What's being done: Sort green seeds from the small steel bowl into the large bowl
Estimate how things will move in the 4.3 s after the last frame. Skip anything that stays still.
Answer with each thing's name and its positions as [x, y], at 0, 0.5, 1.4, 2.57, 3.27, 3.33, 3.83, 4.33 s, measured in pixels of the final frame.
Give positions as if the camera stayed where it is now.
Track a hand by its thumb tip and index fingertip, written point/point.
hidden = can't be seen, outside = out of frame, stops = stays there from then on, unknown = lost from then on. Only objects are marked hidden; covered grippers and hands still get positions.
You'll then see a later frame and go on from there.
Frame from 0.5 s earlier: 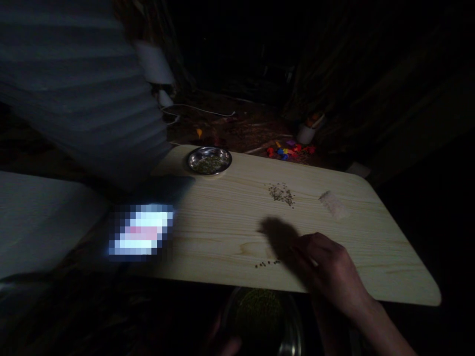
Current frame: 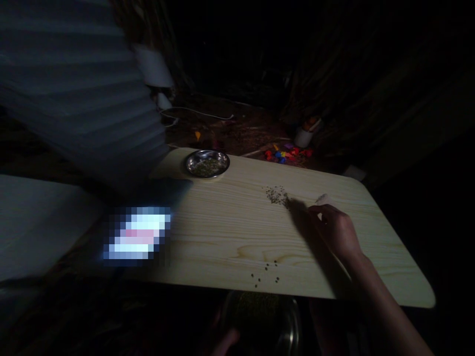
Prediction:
clear plastic scraper: [304, 212] [305, 227] [305, 243] [295, 243] [277, 277] [277, 277] [268, 294] [269, 306]
large steel bowl of green seeds: [261, 324] [260, 324] [258, 325] hidden [258, 330] [257, 332] [255, 333] [254, 335]
small scatter of green seeds: [266, 273] [266, 273] [266, 273] [266, 273] [257, 281] [258, 281] [250, 283] hidden
left hand: [233, 303]/[237, 292] [234, 320]/[236, 298] [233, 324]/[230, 303] unknown
right hand: [314, 214]/[309, 212] [313, 229]/[306, 225] [315, 249]/[307, 246] [303, 245]/[296, 241] [289, 283]/[276, 273] [290, 286]/[277, 277] [283, 305]/[267, 296] [281, 318]/[263, 305]

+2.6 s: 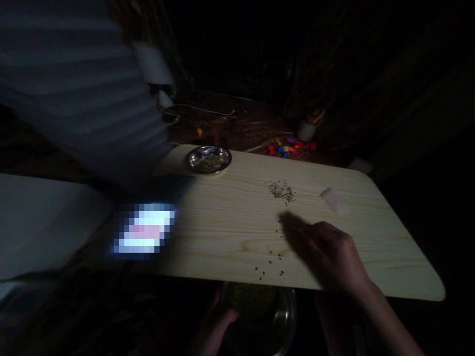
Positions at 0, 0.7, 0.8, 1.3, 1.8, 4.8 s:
clear plastic scraper: [299, 236] [281, 270] [280, 270] [272, 286] [273, 298] [297, 218]
small scatter of green seeds: [270, 266] [262, 274] [262, 274] [254, 276] hidden hidden
right hand: [307, 239]/[300, 235] [293, 275]/[279, 266] [294, 278]/[281, 270] [287, 297]/[271, 288] [285, 310]/[267, 297] [302, 223]/[294, 220]

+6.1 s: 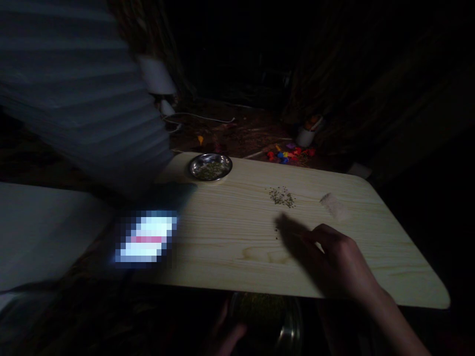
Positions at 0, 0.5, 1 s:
clear plastic scraper: [299, 237] [297, 244] [282, 271]
right hand: [307, 243]/[300, 243] [304, 252]/[294, 250] [292, 282]/[277, 277]

